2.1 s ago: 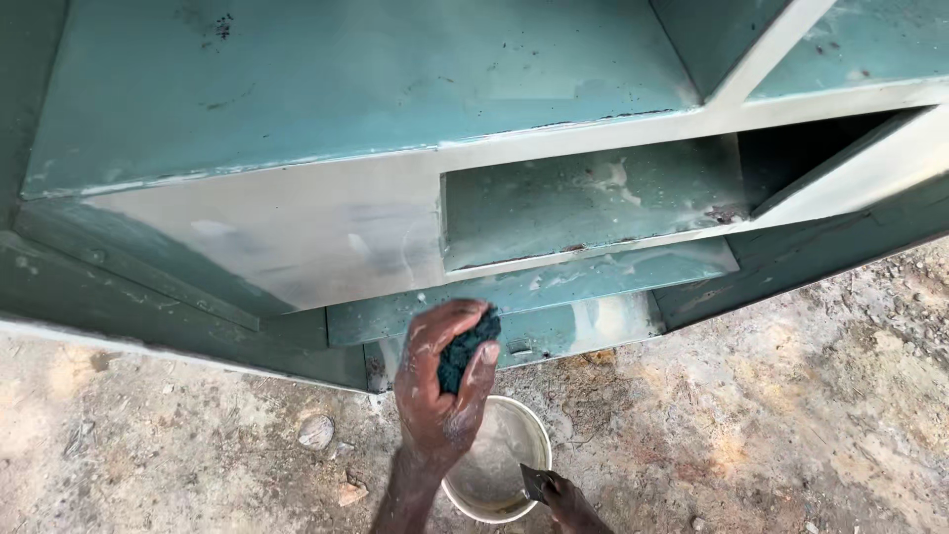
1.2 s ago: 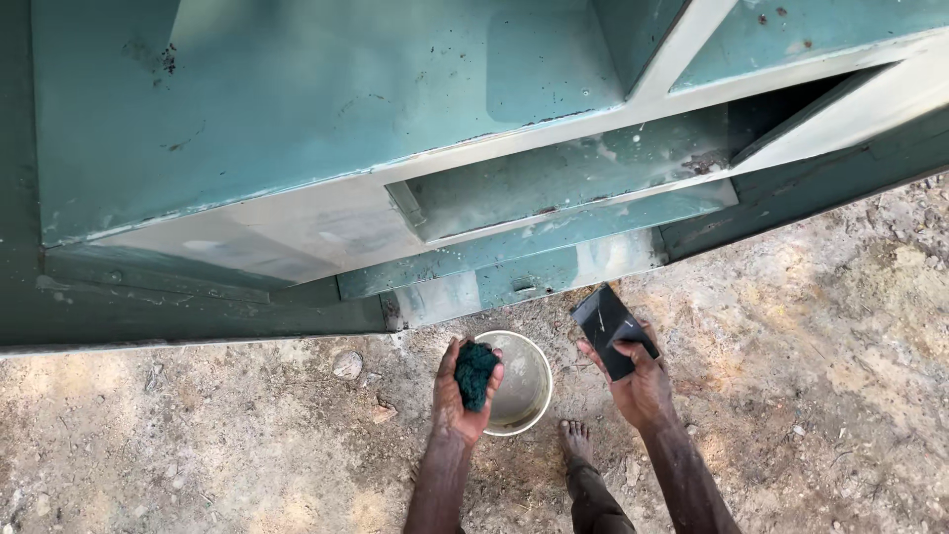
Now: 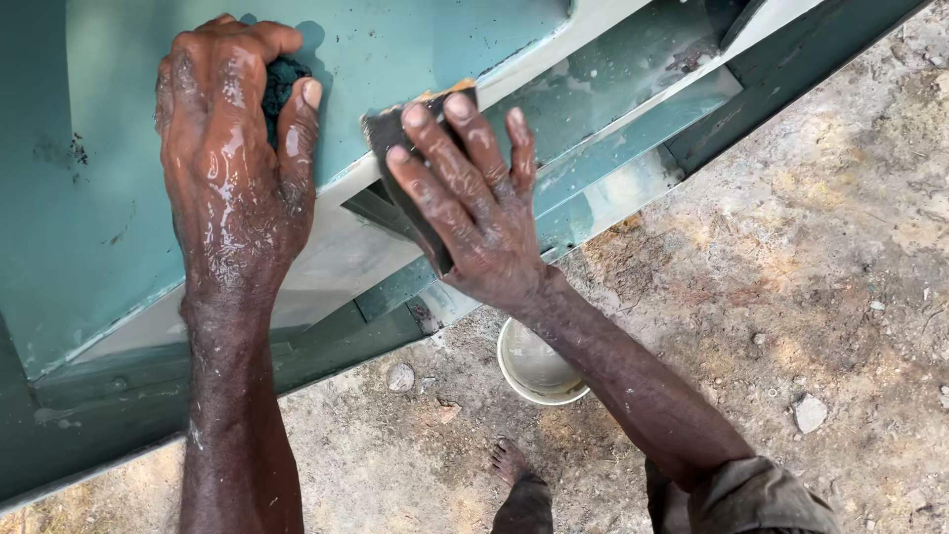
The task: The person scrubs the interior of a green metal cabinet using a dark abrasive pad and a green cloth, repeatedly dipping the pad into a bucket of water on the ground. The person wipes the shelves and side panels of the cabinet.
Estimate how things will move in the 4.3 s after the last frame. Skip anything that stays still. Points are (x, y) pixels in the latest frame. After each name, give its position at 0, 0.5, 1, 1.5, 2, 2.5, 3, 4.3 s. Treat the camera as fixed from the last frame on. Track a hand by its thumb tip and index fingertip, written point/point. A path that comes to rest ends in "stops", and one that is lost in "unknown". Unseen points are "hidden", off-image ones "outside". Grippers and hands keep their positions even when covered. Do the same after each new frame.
dark green cloth wad: (282, 89) (273, 102) (265, 108) (267, 106) (338, 167) (391, 213) (432, 248) (539, 216)
dark abrasive sandpaper pad: (412, 163) (409, 161) (490, 107) (476, 102) (625, 253) (600, 322) (665, 331) (700, 348)
left hand: (300, 102)/(291, 72) (305, 107)/(288, 87) (299, 109)/(283, 93) (300, 117)/(285, 88) (560, 60)/(622, 55) (257, 237)/(325, 219) (401, 230)/(379, 198) (501, 207)/(490, 187)
right hand: (433, 168)/(444, 119) (447, 184)/(444, 168) (460, 164)/(462, 168) (440, 170)/(431, 154) (626, 267)/(620, 251) (618, 333)/(611, 322) (683, 331)/(677, 322) (703, 344)/(693, 338)

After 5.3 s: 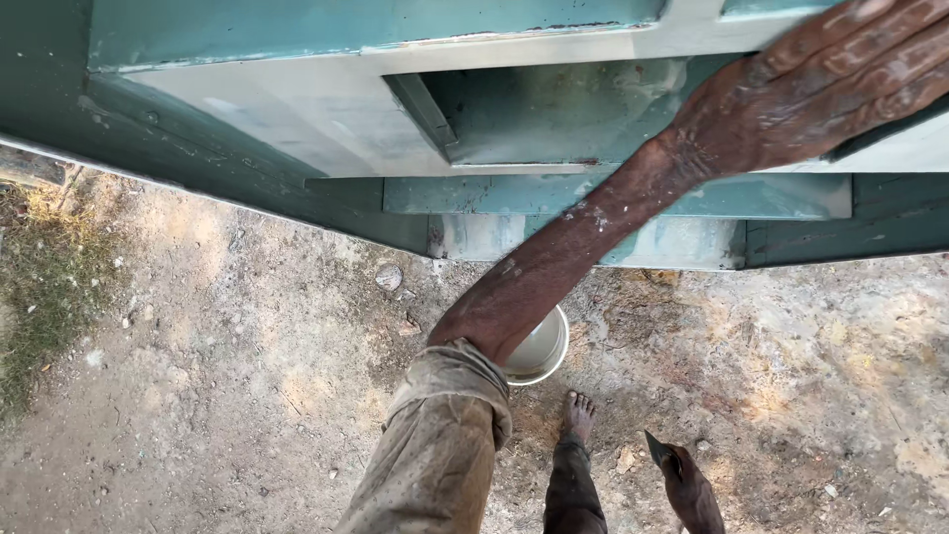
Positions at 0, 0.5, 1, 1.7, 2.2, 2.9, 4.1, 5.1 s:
dark green cloth wad: (583, 273) (590, 297) hidden hidden outside outside hidden hidden
dark abrasive sandpaper pad: (661, 454) (636, 401) (787, 64) outside (878, 86) outside (686, 191) (797, 158)
left hand: (881, 58)/outside (586, 262)/(598, 245) (803, 84)/(891, 5) outside outside outside unknown
right hand: (658, 441)/(660, 428) (646, 398)/(646, 381) (654, 163)/(728, 124) outside (860, 167)/outside outside (772, 135)/(810, 57) (721, 206)/(726, 119)

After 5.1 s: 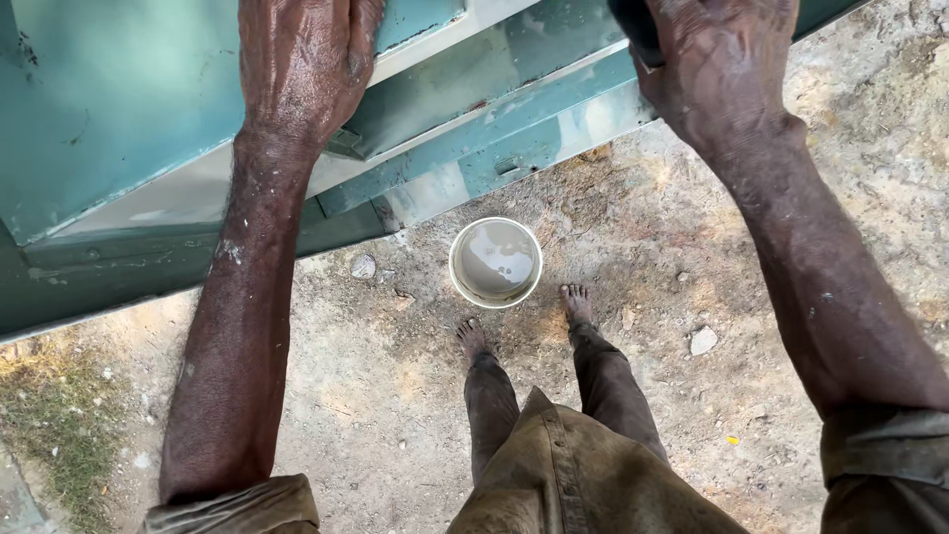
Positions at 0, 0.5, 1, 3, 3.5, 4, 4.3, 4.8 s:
dark abrasive sandpaper pad: (633, 25) (660, 14) hidden hidden hidden hidden hidden hidden
left hand: (357, 16)/outside (349, 23)/(340, 10) outside (374, 3)/outside unknown
right hand: (596, 89)/(562, 19) (596, 36)/outside unknown

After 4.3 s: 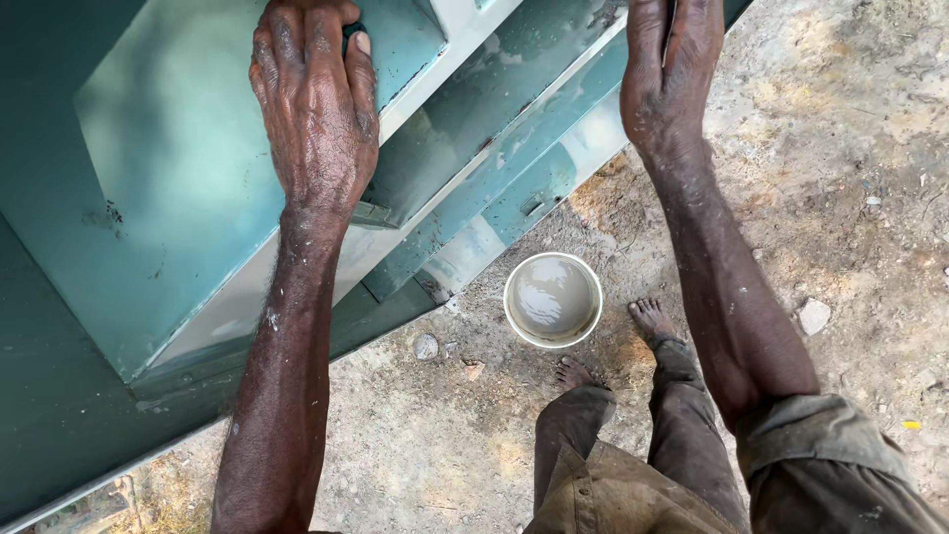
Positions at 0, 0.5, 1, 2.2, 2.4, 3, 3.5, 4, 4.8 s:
dark green cloth wad: (351, 34) (338, 55) hidden (338, 105) (339, 112) (357, 98) (357, 99) (367, 92) hidden
dark abrasive sandpaper pad: hidden hidden hidden hidden hidden hidden (493, 25) (523, 90) outside
left hand: (352, 49)/(348, 21) (345, 67)/(342, 37) outside (349, 110)/(347, 77) (345, 115)/(342, 83) (364, 104)/(361, 66) (362, 109)/(356, 75) (368, 102)/(361, 68) (368, 103)/(361, 75)
right hand: (593, 35)/outside outside outside (484, 4)/outside (425, 96)/outside (504, 79)/(485, 11) (562, 39)/outside (581, 66)/(557, 60) outside

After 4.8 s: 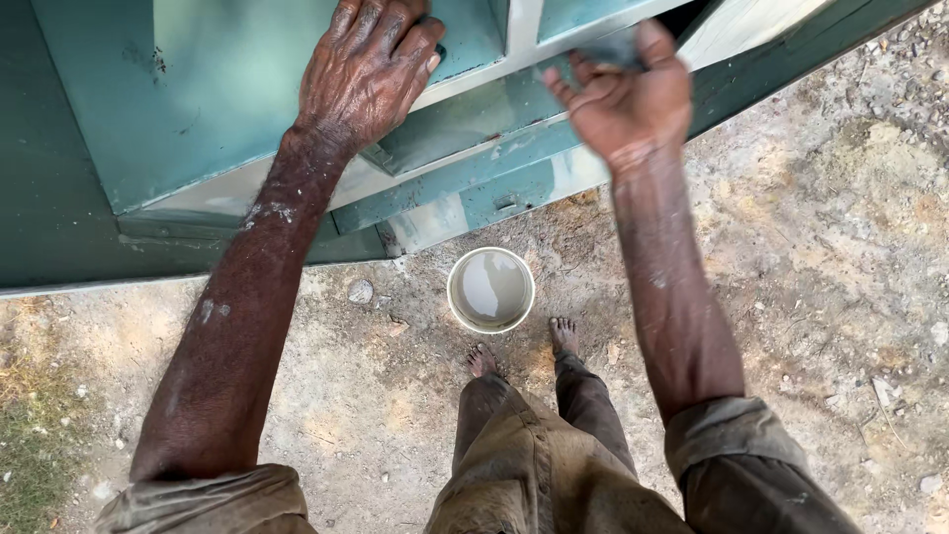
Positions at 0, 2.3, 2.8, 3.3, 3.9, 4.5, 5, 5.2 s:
dark green cloth wad: hidden (413, 40) (402, 44) (388, 50) (384, 48) (395, 46) (389, 41) (387, 43)
dark abrasive sandpaper pad: (611, 50) (613, 63) (638, 72) (584, 68) (518, 64) (538, 48) (554, 35) (760, 21)
left hand: (418, 65)/(423, 39) (413, 41)/(419, 14) (403, 47)/(409, 25) (385, 54)/(391, 23) (380, 52)/(386, 14) (393, 47)/(394, 22) (386, 45)/(385, 16) (383, 52)/(385, 14)
right hand: (664, 14)/(627, 9) (683, 18)/(645, 15) (598, 106)/(651, 84) unknown

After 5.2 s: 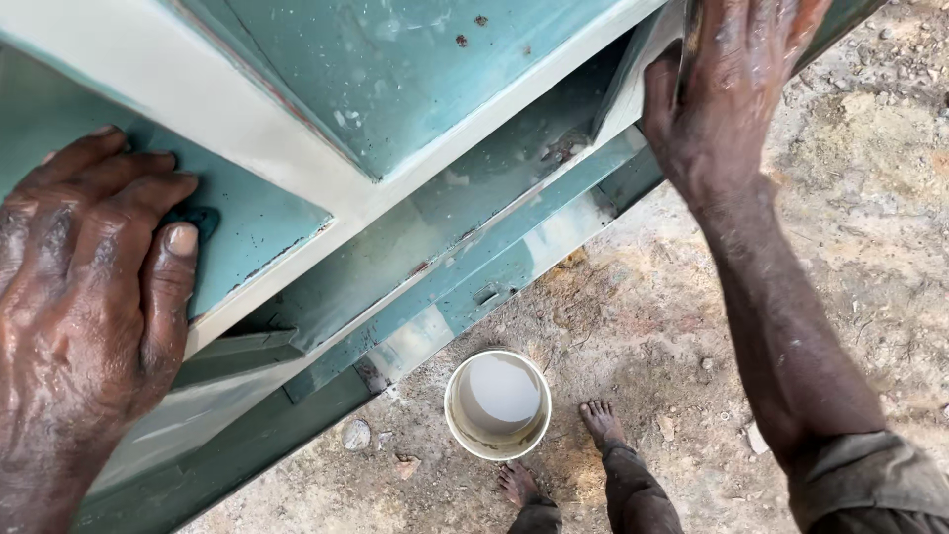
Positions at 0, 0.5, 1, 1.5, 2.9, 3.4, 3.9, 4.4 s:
dark green cloth wad: (194, 223) (180, 203) (136, 413) (508, 431) hidden hidden hidden hidden
dark abrasive sandpaper pad: (688, 44) (464, 84) (645, 188) (516, 408) (561, 406) (621, 401) (631, 405) (656, 417)
left hand: (188, 237)/(182, 187) (174, 226)/(160, 188) (187, 389)/(161, 336) (499, 401)/(497, 401) (448, 106)/(483, 59) (692, 13)/outside (553, 37)/outside outside
right hand: (622, 79)/outside (529, 151)/(506, 88) (666, 210)/(661, 189) (511, 401)/(511, 394) (581, 395)/(575, 391) (624, 389)/(615, 387) (634, 391)/(626, 387) (654, 399)/(648, 394)

